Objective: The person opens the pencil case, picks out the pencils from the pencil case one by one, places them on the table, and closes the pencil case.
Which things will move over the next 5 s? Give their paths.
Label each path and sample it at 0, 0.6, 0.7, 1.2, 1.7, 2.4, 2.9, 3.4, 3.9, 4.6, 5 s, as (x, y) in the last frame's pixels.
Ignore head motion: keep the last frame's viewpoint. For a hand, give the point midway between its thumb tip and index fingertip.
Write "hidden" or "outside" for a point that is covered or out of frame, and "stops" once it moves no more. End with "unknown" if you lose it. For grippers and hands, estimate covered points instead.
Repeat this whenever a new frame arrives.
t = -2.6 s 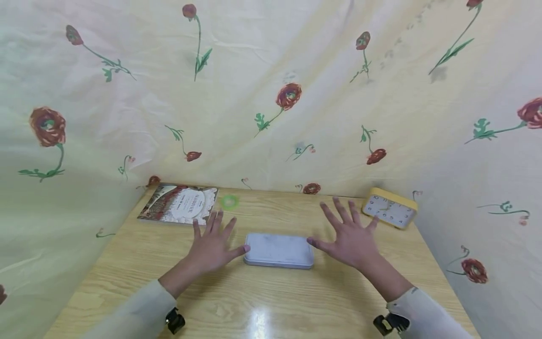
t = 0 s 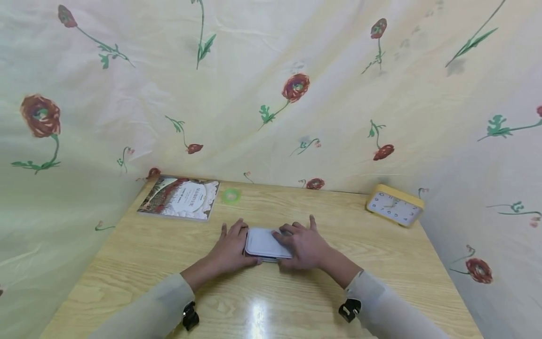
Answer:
pale lavender hinged pencil case: (279, 245) (280, 244) (280, 244) (281, 238) stops
right hand: (284, 247) (289, 233) (292, 228) (309, 215) (304, 223) (301, 235) (301, 235) (301, 236) (291, 239) (279, 237) (278, 239)

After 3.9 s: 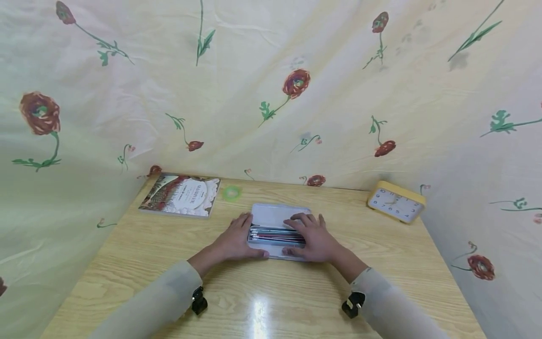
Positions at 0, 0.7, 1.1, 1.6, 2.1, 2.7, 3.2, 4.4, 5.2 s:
red striped pencil: hidden hidden hidden hidden hidden (282, 230) (290, 228) (348, 228) (347, 230)
right hand: (292, 236) (280, 234) (279, 236) (280, 235) (279, 234) (280, 233) (296, 229) (347, 230) (347, 231)

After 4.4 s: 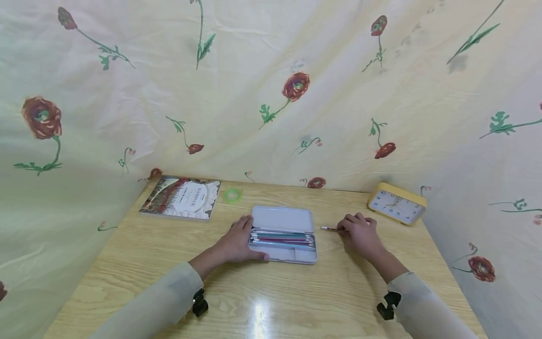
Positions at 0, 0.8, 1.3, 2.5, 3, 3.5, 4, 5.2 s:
red striped pencil: hidden hidden hidden hidden hidden hidden (281, 235) (315, 225)
right hand: (348, 232) (348, 232) (329, 230) (287, 238) (286, 237) (285, 236) (283, 236) (318, 227)

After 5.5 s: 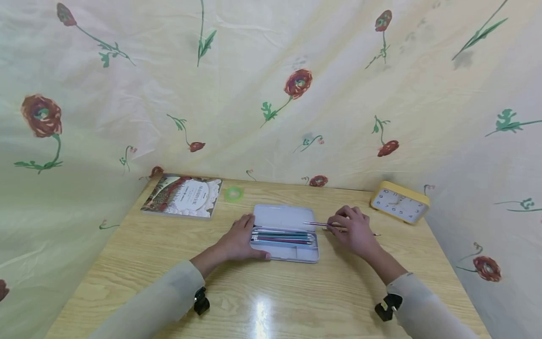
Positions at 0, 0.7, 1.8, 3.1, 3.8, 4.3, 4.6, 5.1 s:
red striped pencil: (333, 225) (350, 233) stops
right hand: (337, 227) (356, 234) (355, 233) (288, 235) (287, 236) (286, 236) (286, 236) (289, 232)

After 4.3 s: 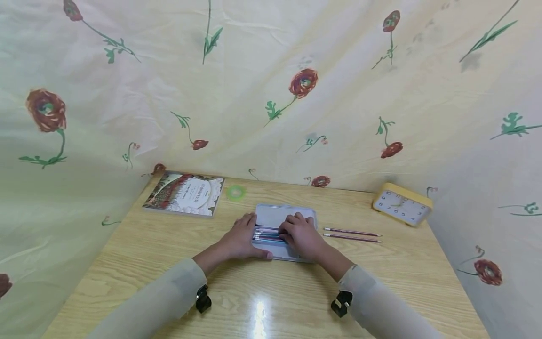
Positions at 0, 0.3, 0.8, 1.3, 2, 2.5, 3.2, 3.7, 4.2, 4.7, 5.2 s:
green striped pencil: hidden (285, 235) (287, 232) (304, 227) (349, 228) (353, 234) stops
right hand: (288, 236) (288, 236) (291, 232) (312, 227) (355, 230) (360, 234) (358, 235) (358, 235) (357, 235) (333, 232) (304, 237)

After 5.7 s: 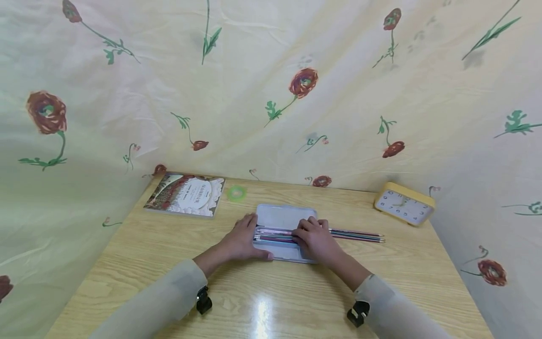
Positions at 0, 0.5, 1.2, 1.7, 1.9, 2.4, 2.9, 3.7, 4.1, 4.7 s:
green striped pencil: hidden hidden hidden (285, 232) (286, 230) (306, 231) (344, 231) (354, 239) stops
right hand: (301, 238) (291, 238) (282, 238) (285, 235) (289, 234) (313, 233) (344, 235) (355, 241) stops

